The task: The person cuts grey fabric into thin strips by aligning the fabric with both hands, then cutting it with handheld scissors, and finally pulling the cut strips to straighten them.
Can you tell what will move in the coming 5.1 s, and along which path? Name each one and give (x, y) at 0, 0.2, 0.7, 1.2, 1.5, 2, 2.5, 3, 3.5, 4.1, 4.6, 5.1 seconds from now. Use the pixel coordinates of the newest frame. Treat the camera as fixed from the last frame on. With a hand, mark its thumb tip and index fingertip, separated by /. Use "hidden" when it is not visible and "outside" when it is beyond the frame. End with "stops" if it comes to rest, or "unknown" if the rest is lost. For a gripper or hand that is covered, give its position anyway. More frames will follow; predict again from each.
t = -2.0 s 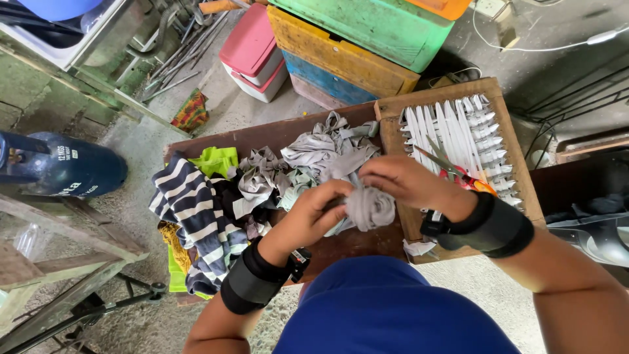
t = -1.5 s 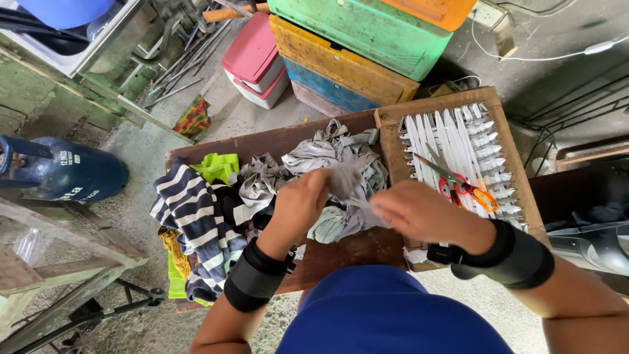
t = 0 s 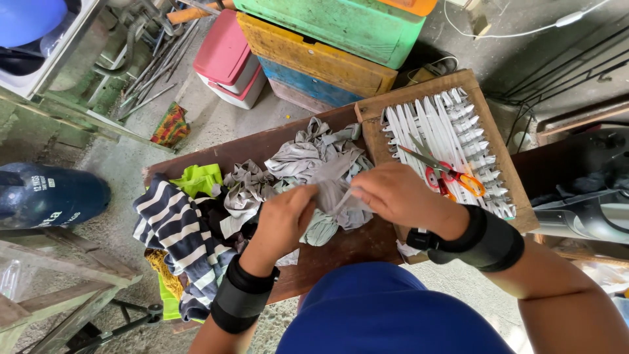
ball of wound grey fabric: (332, 192) (356, 219) (318, 183) (343, 207) (336, 191) (320, 200) (291, 240) (281, 253) (255, 237) stops
long grey fabric strip: hidden hidden hidden (336, 171) (336, 171) (336, 171) (336, 171) (336, 171) (336, 171) (327, 183) (317, 185) (346, 185)
left hand: (310, 199)/(310, 187) (333, 219)/(335, 206) (307, 194)/(302, 181) (326, 215)/(324, 204) (324, 207)/(317, 200) (332, 227)/(311, 177) (296, 257)/(294, 223) (296, 263)/(282, 238) (317, 230)/(302, 200) (286, 199)/(290, 192) (301, 194)/(296, 195) (323, 209)/(312, 212)
right hand: (353, 198)/(356, 191) (356, 186)/(357, 182) (352, 214)/(356, 208) (353, 194)/(344, 189) (345, 215)/(331, 183) (328, 216)/(332, 192) (340, 211)/(345, 209) (360, 210)/(364, 205) (317, 223)/(319, 217) (349, 190)/(341, 190) (350, 179)/(339, 174) (374, 170)/(363, 162)

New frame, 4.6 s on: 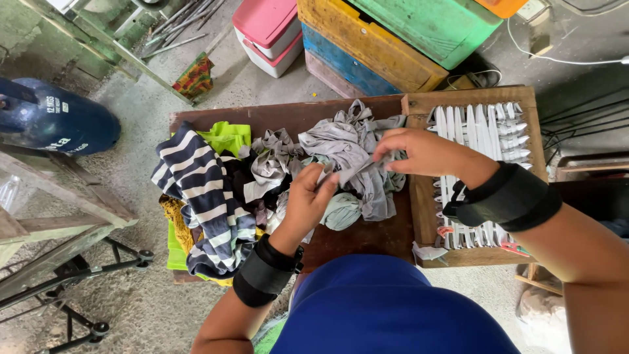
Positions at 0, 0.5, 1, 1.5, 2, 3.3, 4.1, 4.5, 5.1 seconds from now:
long grey fabric strip: (354, 170) (390, 177) (415, 161) (371, 204) (363, 202) (365, 207) (366, 208) (366, 204) (365, 202)
left hand: (337, 176)/(330, 176) (354, 196)/(342, 196) (301, 176)/(290, 181) (336, 194)/(327, 183) (347, 184)/(341, 180) (360, 192)/(359, 192) (361, 196)/(360, 191) (358, 196)/(357, 193) (349, 189)/(347, 187)
right hand: (388, 171)/(377, 163) (429, 167)/(419, 156) (537, 144)/(529, 125) (417, 214)/(395, 180) (376, 212)/(364, 207) (367, 207)/(377, 197) (364, 203)/(370, 193) (374, 199)/(375, 192) (383, 192)/(379, 185)

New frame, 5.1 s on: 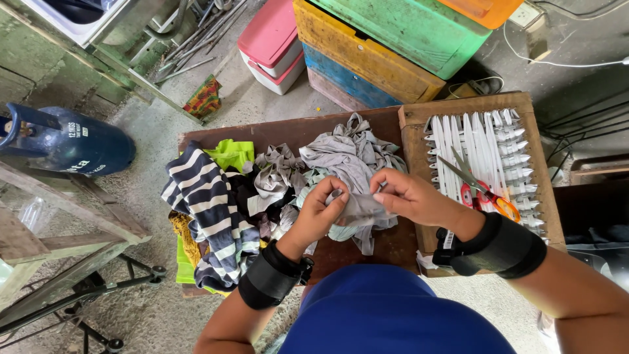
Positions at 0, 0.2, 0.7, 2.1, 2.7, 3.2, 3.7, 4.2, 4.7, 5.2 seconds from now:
large orange-handled scissors: (481, 189) (481, 189) (481, 189) (473, 192) (510, 148) (386, 179) (365, 171) (380, 167) (391, 166) (423, 200)
left hand: (347, 197)/(345, 195) (353, 207)/(357, 199) (364, 212)/(366, 208) (354, 201)/(362, 198) (362, 204)/(359, 180) (372, 205)/(369, 182) (366, 206)/(364, 181) (368, 205)/(370, 195) (357, 205)/(363, 196) (347, 198)/(351, 183)
right hand: (380, 199)/(376, 193) (392, 196)/(384, 181) (371, 204)/(373, 195) (481, 224)/(482, 221) (506, 192)/(513, 150) (379, 201)/(381, 167) (372, 198)/(370, 168) (377, 194)/(377, 161) (398, 200)/(392, 163) (435, 231)/(423, 197)

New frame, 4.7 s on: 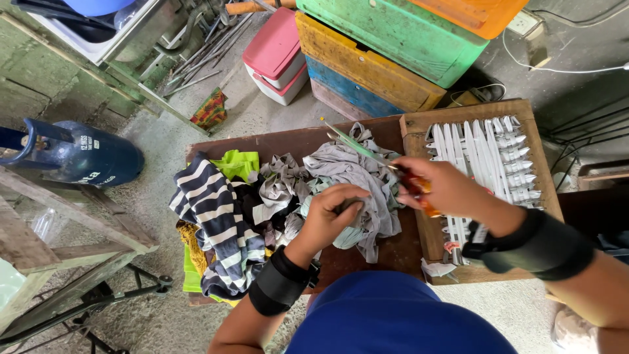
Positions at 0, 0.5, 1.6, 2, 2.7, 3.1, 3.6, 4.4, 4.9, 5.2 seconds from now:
large orange-handled scissors: (393, 169) (426, 203) (417, 215) (413, 215) (413, 214) (413, 221) (413, 224) (411, 225) (408, 228) (405, 226)
left hand: (360, 207)/(367, 198) (351, 200)/(354, 186) (362, 207)/(368, 190) (362, 208)/(367, 191) (357, 206)/(362, 192) (355, 213)/(356, 203) (356, 213)/(354, 203) (359, 218)/(357, 209) (365, 223)/(365, 215) (367, 224)/(369, 216)
right hand: (401, 202)/(394, 167) (439, 233)/(426, 201) (429, 247)/(416, 215) (426, 247)/(412, 214) (424, 246)/(411, 214) (430, 253)/(412, 220) (431, 258)/(407, 224) (431, 258)/(407, 224) (426, 261)/(404, 227) (421, 259)/(404, 226)

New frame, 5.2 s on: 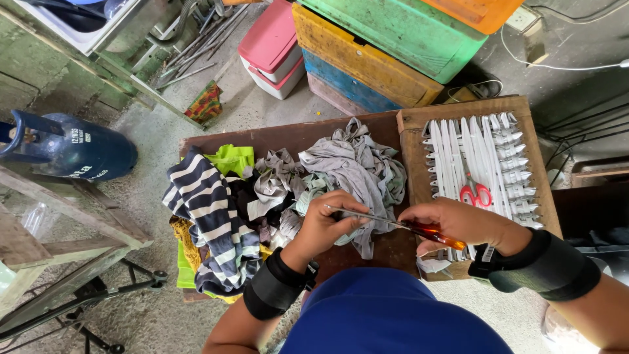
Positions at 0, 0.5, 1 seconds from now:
long grey fabric strip: (363, 227) (369, 219) (370, 211)
large orange-handled scissors: (401, 224) (462, 175) (486, 189)
left hand: (363, 223)/(365, 214) (380, 198)/(386, 188) (373, 190)/(378, 184)
right hand: (417, 257)/(400, 223) (463, 206)/(467, 180) (487, 212)/(498, 198)

